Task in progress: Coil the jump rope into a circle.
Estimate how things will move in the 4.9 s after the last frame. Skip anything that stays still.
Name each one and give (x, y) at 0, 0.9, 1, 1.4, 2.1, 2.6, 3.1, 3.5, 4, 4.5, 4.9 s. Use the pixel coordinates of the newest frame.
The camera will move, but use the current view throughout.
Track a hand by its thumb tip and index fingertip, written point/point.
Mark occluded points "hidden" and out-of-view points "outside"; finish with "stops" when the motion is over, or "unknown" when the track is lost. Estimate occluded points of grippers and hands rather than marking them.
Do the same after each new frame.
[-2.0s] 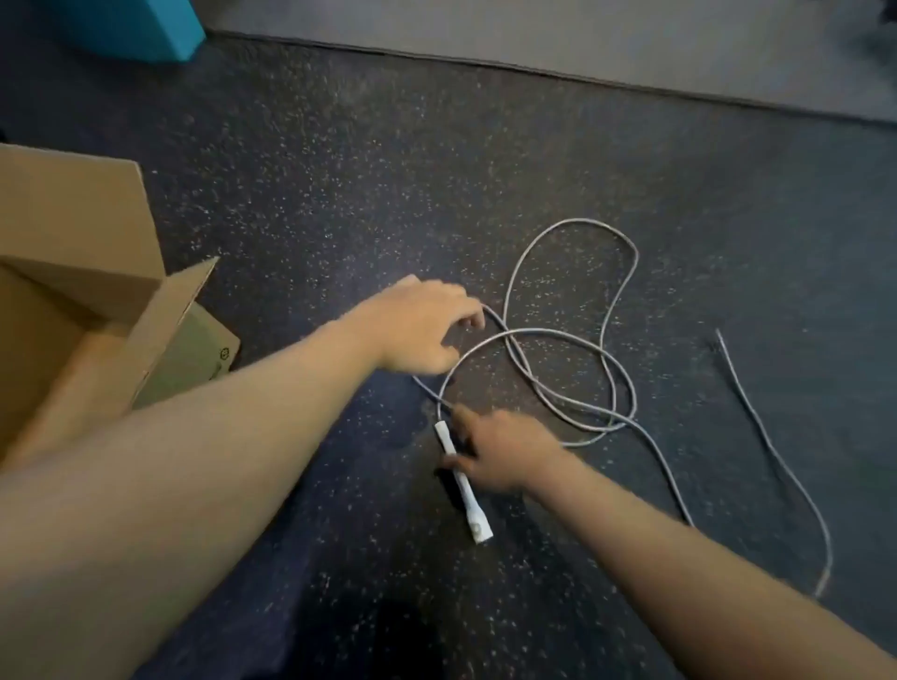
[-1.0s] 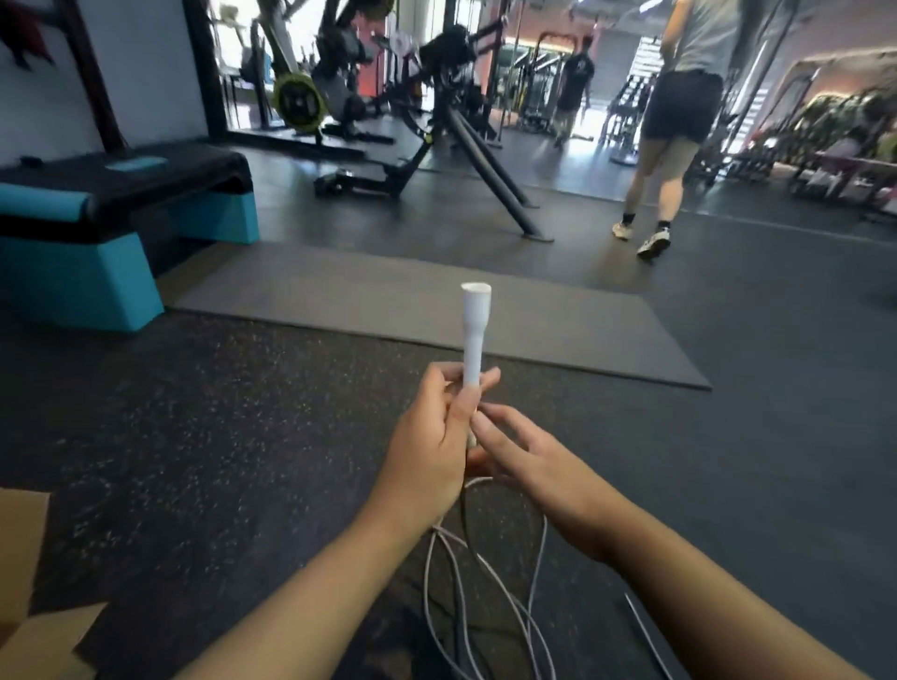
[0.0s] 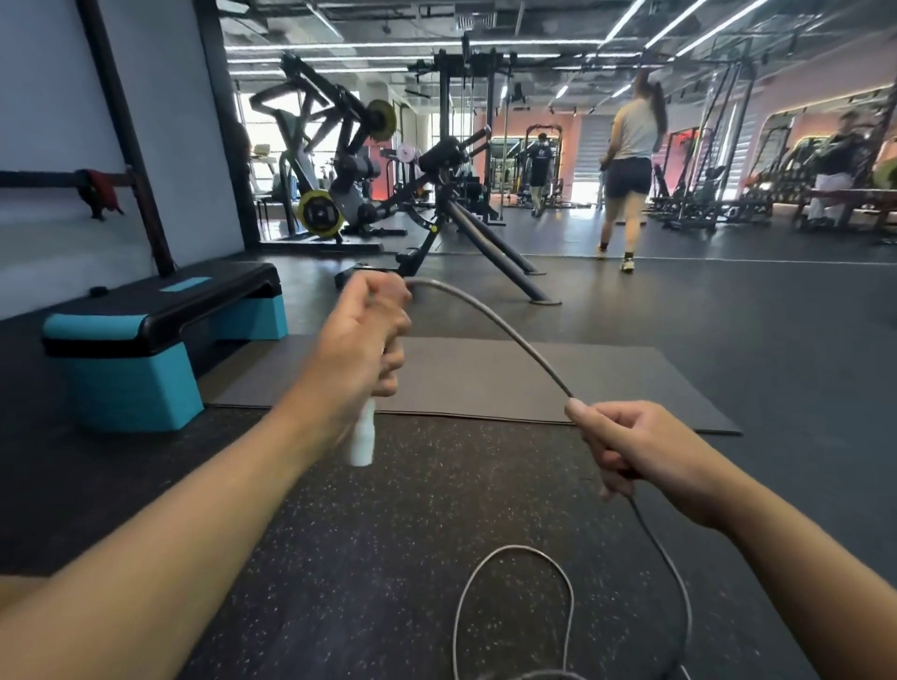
gray jump rope with white handle: (624, 491) (469, 381) (479, 377) (483, 417) (521, 451) (500, 388) (505, 440) (458, 376) (443, 299) (473, 319) (508, 388)
left hand: (398, 280)/(409, 302) (371, 379)/(376, 381) (410, 388)/(413, 393) (448, 352)/(404, 252) (522, 381)/(522, 351) (457, 367)/(436, 367) (468, 371)/(425, 420) (422, 286)/(391, 342) (330, 249)/(373, 262) (452, 316)/(440, 325) (496, 320)/(569, 202)
right hand: (570, 405)/(610, 449) (487, 371)/(482, 363) (516, 351)/(505, 351) (491, 348)/(487, 333) (485, 343)/(486, 337) (519, 348)/(512, 404) (548, 354)/(578, 405) (503, 412)/(505, 443) (520, 305)/(478, 352) (500, 288)/(510, 316) (500, 329)/(533, 346)

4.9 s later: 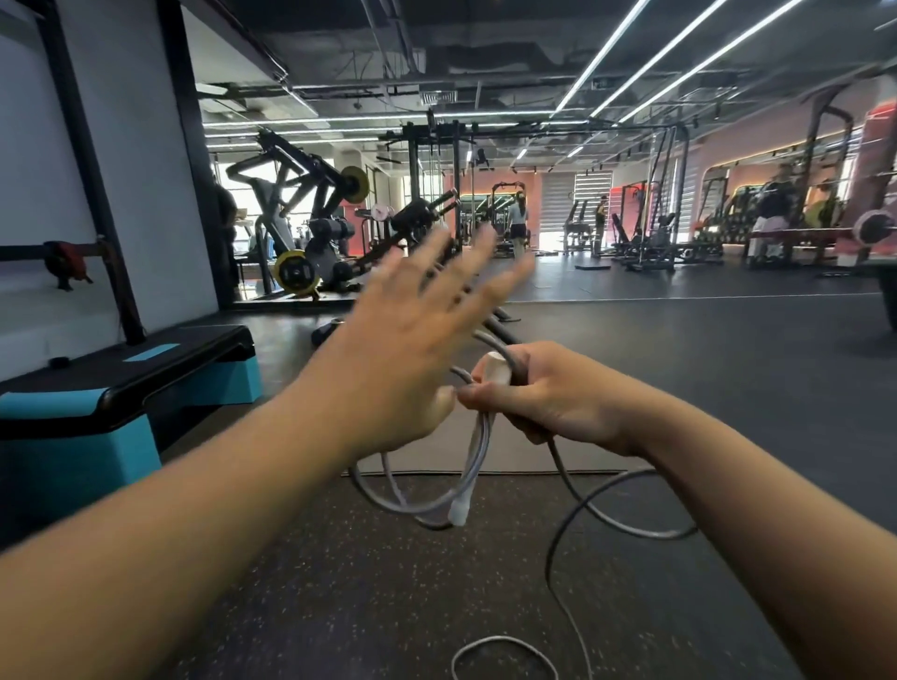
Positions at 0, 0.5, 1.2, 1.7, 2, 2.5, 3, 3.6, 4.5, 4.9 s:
gray jump rope with white handle: (474, 456) (486, 454) (490, 485) (479, 463) (478, 490) (414, 466) (410, 394) (436, 327) (475, 425) (481, 449)
left hand: (459, 384)/(518, 271) (451, 380)/(519, 322) (494, 391)/(477, 371) (459, 383)/(459, 340) (486, 448)/(470, 422) (405, 429)/(369, 436) (362, 353)/(366, 385) (410, 338)/(448, 339) (470, 345)/(477, 360) (450, 382)/(459, 368)
right hand: (463, 394)/(497, 409) (478, 398)/(494, 411) (464, 420)/(458, 345) (476, 420)/(496, 446) (463, 425)/(493, 441) (554, 411)/(612, 422) (527, 391)/(509, 409) (447, 354)/(438, 361) (497, 378)/(517, 383) (482, 391)/(502, 429)

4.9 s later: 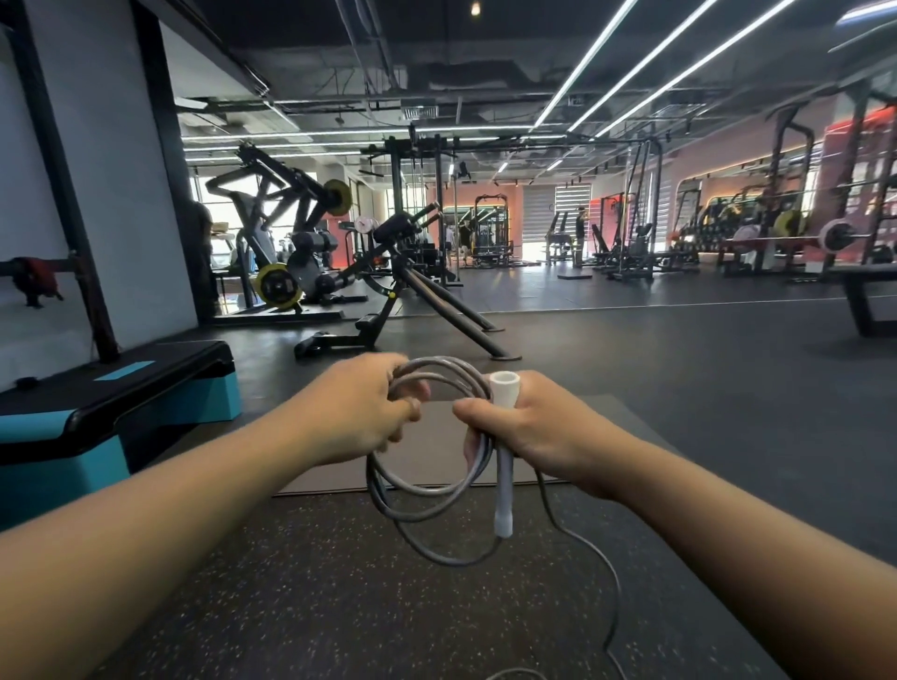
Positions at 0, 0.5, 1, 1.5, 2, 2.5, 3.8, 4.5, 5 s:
gray jump rope with white handle: (455, 463) (468, 484) (469, 497) (461, 478) (392, 375) (417, 308) (457, 450) (476, 474) (477, 495)
left hand: (424, 396)/(433, 381) (421, 406)/(471, 381) (396, 415)/(422, 384) (403, 411)/(419, 409) (346, 352)/(341, 374) (396, 345)/(430, 360) (470, 381)/(476, 361) (477, 398)/(502, 354) (440, 414)/(454, 375)
right hand: (455, 405)/(475, 442) (431, 443)/(435, 430) (447, 453)/(477, 471) (459, 385)/(492, 437) (512, 346)/(509, 387) (427, 372)/(407, 378) (470, 393)/(488, 393) (469, 434)/(444, 388) (444, 427)/(468, 445)

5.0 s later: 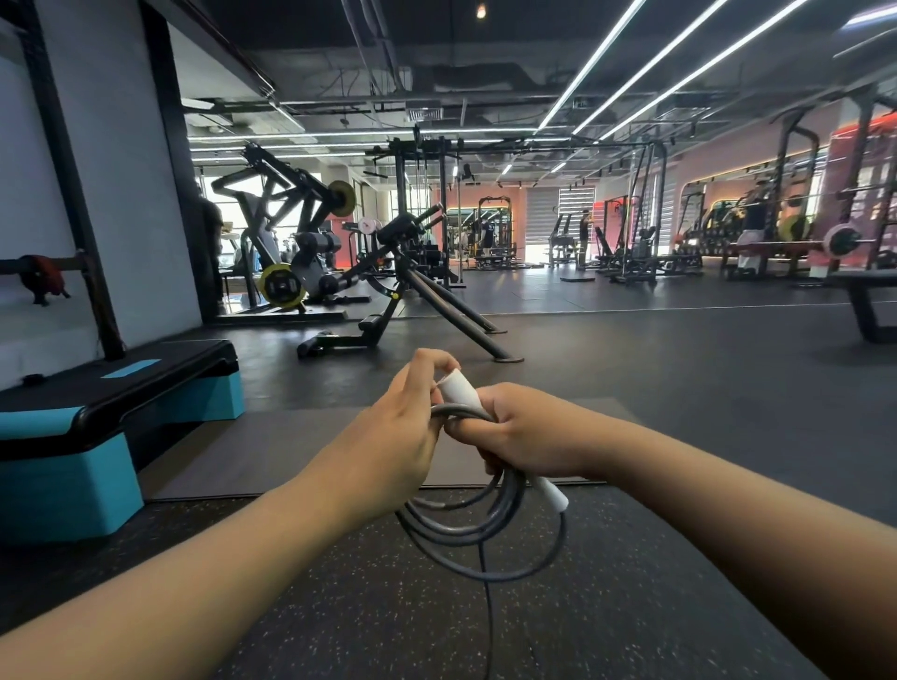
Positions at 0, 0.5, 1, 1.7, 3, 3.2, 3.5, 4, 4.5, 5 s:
gray jump rope with white handle: (479, 494) (485, 481) (427, 462) (374, 432) (397, 364) (413, 383) (425, 456) (476, 479) (442, 486) (380, 357)
left hand: (444, 414)/(458, 375) (429, 404)/(427, 412) (378, 430)/(390, 453) (314, 408)/(329, 423) (441, 369)/(461, 394) (394, 387)/(252, 385) (420, 403)/(428, 333) (498, 428)/(486, 382) (459, 412)/(445, 416) (350, 300)/(355, 317)
right hand: (448, 426)/(470, 444) (452, 445)/(473, 435) (508, 342)/(455, 414) (518, 397)/(523, 420) (449, 358)/(441, 392) (451, 354)/(456, 383) (421, 382)/(437, 384) (442, 396)/(426, 340) (429, 366)/(422, 352) (488, 354)/(485, 388)

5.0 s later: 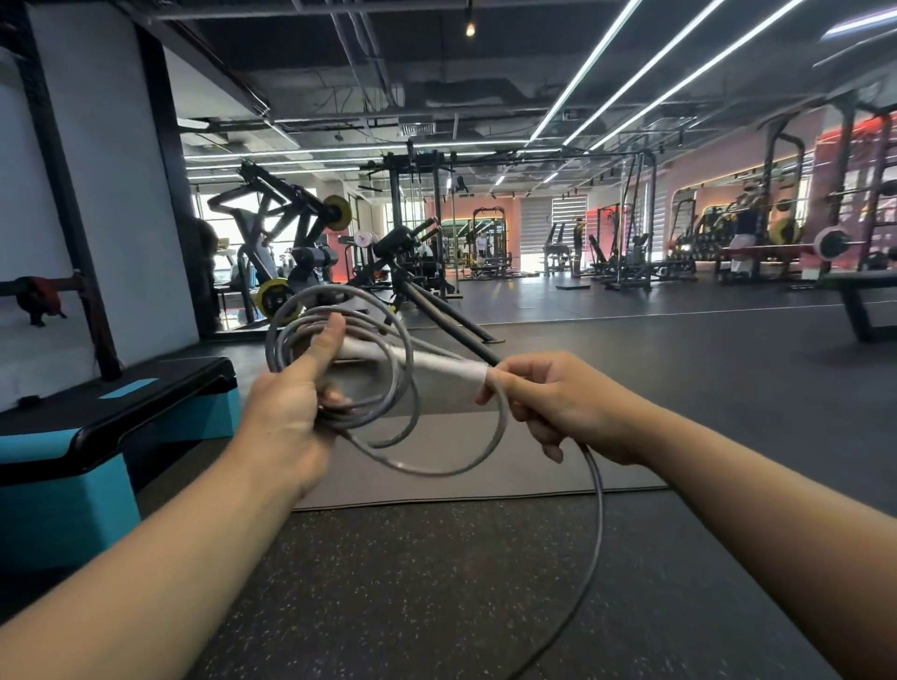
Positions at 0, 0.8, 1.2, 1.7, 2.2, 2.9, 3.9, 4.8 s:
gray jump rope with white handle: (381, 376) (406, 378) (434, 505) (431, 491) (365, 465) (404, 336) (432, 463) (369, 325)
left hand: (351, 321)/(356, 337) (392, 395)/(355, 412) (415, 411)/(480, 301) (457, 447)/(439, 439) (390, 377)/(350, 414) (326, 339)/(383, 364) (433, 400)/(439, 396) unknown
right hand: (488, 371)/(485, 404) (429, 363)/(427, 397) (421, 410)/(438, 439) (426, 415)/(453, 437) (488, 390)/(513, 420) (431, 325)/(413, 358) (436, 379)/(466, 412) (456, 338)/(426, 360)

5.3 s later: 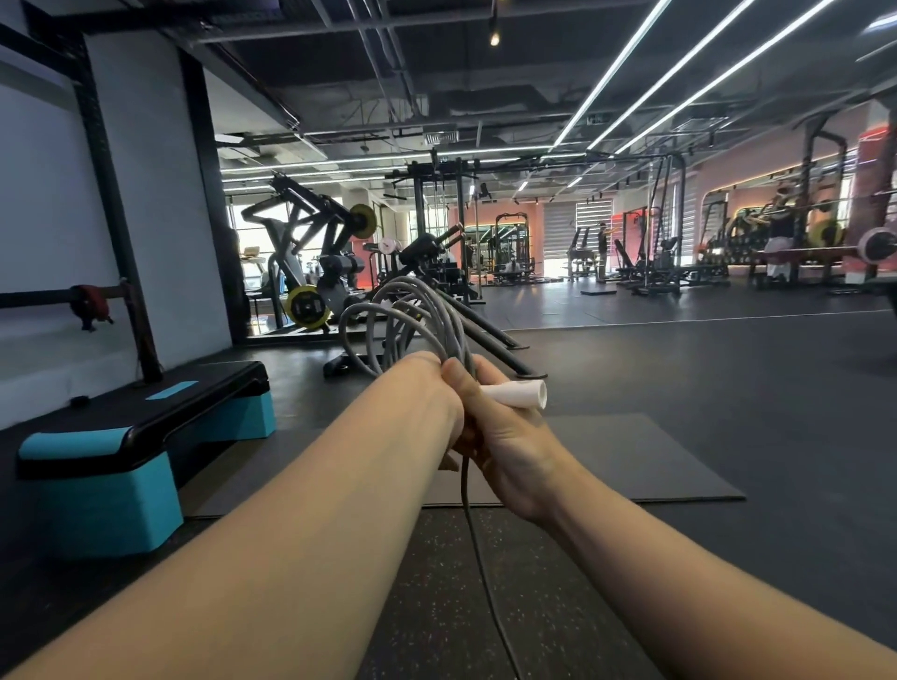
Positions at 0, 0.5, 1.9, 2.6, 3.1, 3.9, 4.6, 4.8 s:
gray jump rope with white handle: (421, 334) (466, 387) (499, 475) (399, 368) (425, 314) (450, 444) (479, 455) (473, 454)
right hand: (439, 367)/(434, 377) (464, 349)/(485, 381) (504, 428)/(519, 435) (535, 343)/(513, 383) (431, 348)/(427, 361) (472, 414)/(493, 403) (475, 371)/(490, 318) (469, 371)/(482, 321)

